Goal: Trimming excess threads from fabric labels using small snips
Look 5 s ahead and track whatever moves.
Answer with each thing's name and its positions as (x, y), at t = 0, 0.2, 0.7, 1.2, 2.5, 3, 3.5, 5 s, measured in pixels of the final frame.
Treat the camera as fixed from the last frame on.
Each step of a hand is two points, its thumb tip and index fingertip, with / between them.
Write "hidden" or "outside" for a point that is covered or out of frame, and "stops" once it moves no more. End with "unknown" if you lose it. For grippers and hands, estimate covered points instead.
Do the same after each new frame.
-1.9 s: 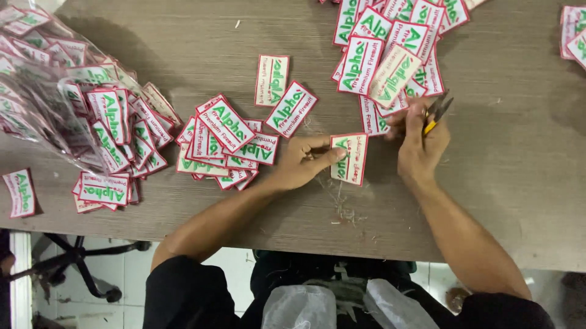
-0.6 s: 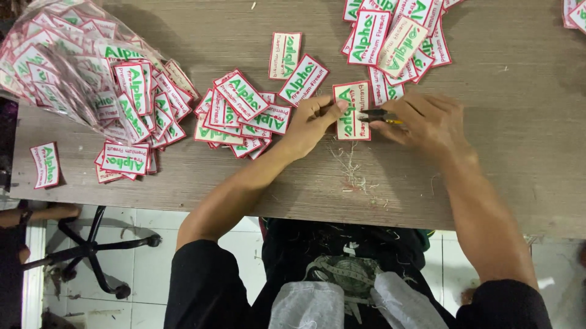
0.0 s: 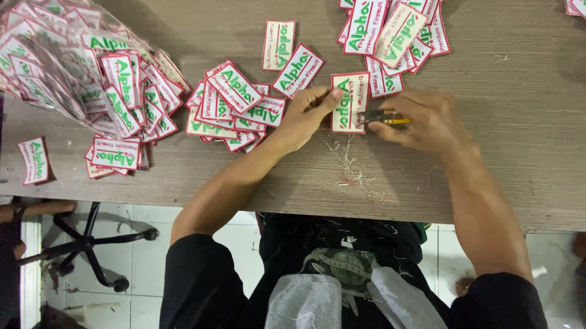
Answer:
yellow thread snips: (385, 117) (379, 123) (387, 123) (405, 111) (380, 99) (385, 103) (378, 100) (409, 92)
red-bordered Alpha fabric label: (349, 103) (350, 104) (347, 101) (351, 105) (353, 114) (351, 106) (352, 116) (350, 94)
left hand: (333, 90)/(340, 100) (334, 88)/(341, 98) (333, 87)/(340, 95) (341, 91)/(346, 99) (347, 105)/(351, 94) (348, 97)/(354, 90) (349, 105)/(357, 101) (340, 85)/(343, 76)
right hand: (368, 122)/(383, 111) (363, 126)/(378, 115) (369, 124)/(378, 119) (388, 98)/(382, 95) (371, 93)/(379, 101) (370, 108)/(384, 104) (366, 97)/(375, 108) (379, 84)/(397, 90)

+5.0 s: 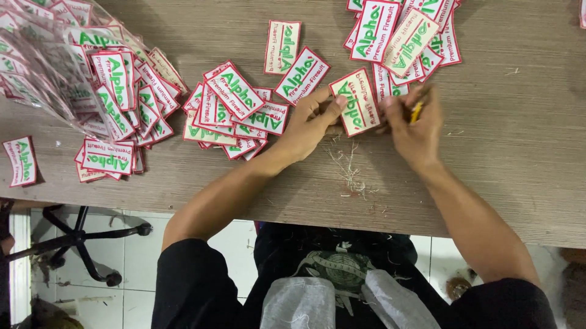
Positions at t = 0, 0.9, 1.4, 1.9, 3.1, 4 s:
yellow thread snips: (418, 107) (397, 119) (396, 119) (400, 120) (421, 118) (462, 93)
red-bordered Alpha fabric label: (355, 102) (345, 92) (345, 92) (346, 95) (352, 128) (372, 74)
left hand: (348, 96)/(350, 86) (345, 114)/(329, 79) (346, 112)/(336, 81) (340, 112)/(335, 88) (341, 113)/(352, 120) (297, 63)/(302, 47)
right hand: (387, 96)/(406, 103) (382, 119)/(397, 110) (383, 122)/(396, 109) (382, 122)/(397, 109) (400, 104)/(386, 96) (448, 69)/(432, 77)

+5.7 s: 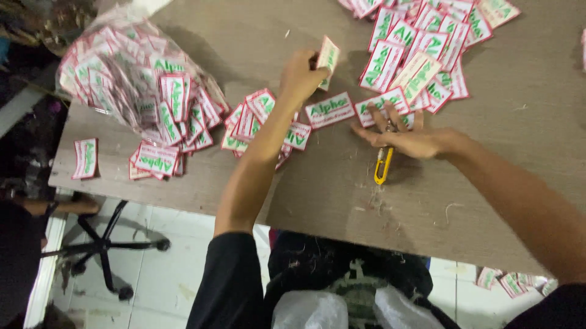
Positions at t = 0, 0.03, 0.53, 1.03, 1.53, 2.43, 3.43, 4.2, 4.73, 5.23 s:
yellow thread snips: (385, 160) (385, 160) (385, 160) (404, 171) (419, 144) hidden (414, 139) (415, 138) (408, 133) (408, 136)
red-bordered Alpha fabric label: (327, 63) (325, 53) (377, 119) (364, 116) (378, 140) (389, 150) (386, 146) (376, 148) (370, 134) (366, 139)
left hand: (325, 74)/(325, 67) (325, 71)/(326, 63) (381, 131)/(373, 132) (362, 104)/(357, 117) (369, 123)/(370, 122) (376, 134)/(376, 127) (370, 130)/(370, 113) (377, 135)/(369, 143) (377, 125)/(364, 141) (373, 131)/(373, 141)
right hand: (371, 138)/(352, 123) (374, 134)/(353, 122) (398, 124)/(383, 122) (377, 144)/(376, 148) (430, 115)/(412, 103) (398, 140)/(390, 139) (394, 138)/(397, 139) (393, 136)/(395, 139) (395, 135)/(406, 126) (392, 138)/(405, 131)

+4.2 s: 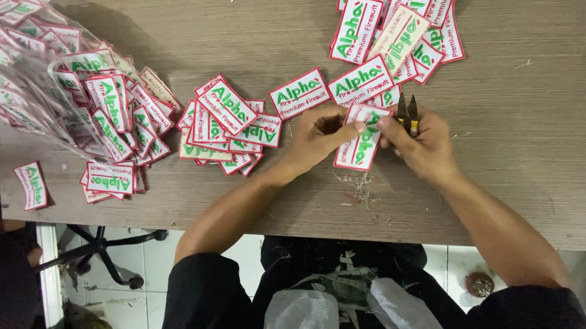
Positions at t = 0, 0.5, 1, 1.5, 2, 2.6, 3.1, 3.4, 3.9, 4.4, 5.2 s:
yellow thread snips: (408, 121) (400, 118) (400, 121) (399, 126) (442, 96) (446, 93) (445, 95) (423, 108) (413, 114) (397, 114) (394, 122)
red-bordered Alpha fabric label: (362, 137) (353, 127) (348, 129) (352, 130) (357, 128) (380, 91) (384, 92) (370, 100) (348, 109) (347, 106) (346, 103)
left hand: (362, 129)/(353, 138) (361, 120)/(346, 140) (357, 122)/(358, 134) (360, 125)/(339, 142) (358, 120)/(353, 137) (328, 85)/(336, 92) (359, 119)/(335, 74) (368, 143)/(367, 104) (359, 121)/(359, 113) (358, 115)/(359, 112) (356, 113)/(353, 118)
right hand: (381, 120)/(384, 122) (384, 122)/(398, 107) (380, 128)/(396, 114) (382, 128)/(397, 121) (402, 106)/(397, 109) (422, 84)/(419, 95) (425, 92)/(416, 100) (405, 108)/(394, 117) (402, 117)/(405, 106) (380, 116)/(400, 103) (379, 122)/(394, 114)

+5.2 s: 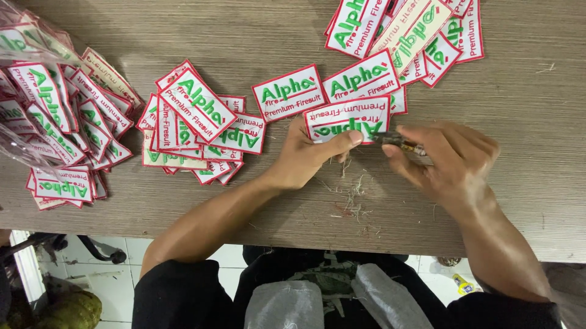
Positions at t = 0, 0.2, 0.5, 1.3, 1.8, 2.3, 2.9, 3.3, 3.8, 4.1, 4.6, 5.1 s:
yellow thread snips: (401, 143) (401, 143) (423, 131) (414, 138) (411, 142) (411, 141) (412, 149) (410, 141) (404, 140) (402, 142) (402, 144) (404, 151)
red-bordered Alpha fabric label: (347, 122) (346, 122) (345, 122) (347, 137) (348, 134) (347, 133) (372, 117) (364, 118) (370, 116) (370, 116) (373, 118) (376, 118)
left hand: (359, 136)/(355, 140) (358, 136)/(351, 141) (360, 137)/(352, 140) (362, 150)/(363, 148) (363, 148)/(363, 148) (362, 148)/(363, 144) (355, 129)/(350, 107) (357, 137)/(358, 122) (354, 135)/(356, 120) (355, 135)/(359, 121) (354, 138)/(350, 117) (357, 137)/(358, 121)
right hand: (384, 143)/(402, 133) (388, 147)/(406, 134) (400, 137)/(427, 120) (399, 140)/(414, 130) (391, 146)/(410, 132) (395, 144)/(414, 136) (388, 147)/(396, 154) (397, 141)/(393, 138) (385, 142)/(408, 131) (381, 145)/(405, 132) (385, 147)/(405, 139) (384, 150)/(406, 150)

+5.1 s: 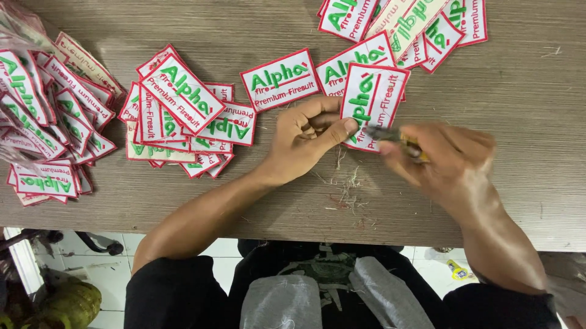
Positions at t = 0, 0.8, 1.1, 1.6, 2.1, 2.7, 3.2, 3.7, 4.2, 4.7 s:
yellow thread snips: (402, 142) (441, 131) (510, 88) (535, 91) (450, 128) (505, 120) (410, 137) (404, 134) (405, 133) (402, 138)
red-bordered Alpha fabric label: (373, 107) (392, 141) (386, 126) (372, 128) (370, 129) (366, 140) (354, 130) (352, 128) stops
left hand: (353, 127)/(354, 110) (371, 150)/(370, 140) (369, 142)/(368, 130) (372, 156)/(370, 127) (370, 160)/(371, 123) (364, 147)/(364, 140) (355, 136)/(349, 131) (353, 135)/(349, 133) (352, 133)/(338, 142) (351, 133)/(336, 138)
right hand: (381, 141)/(405, 140) (409, 135)/(427, 90) (463, 91)/(476, 78) (480, 77)/(491, 85) (407, 116)/(413, 112) (459, 120)/(450, 122) (385, 147)/(411, 122) (387, 133)/(404, 122) (388, 131)/(406, 119) (380, 138)/(399, 125)

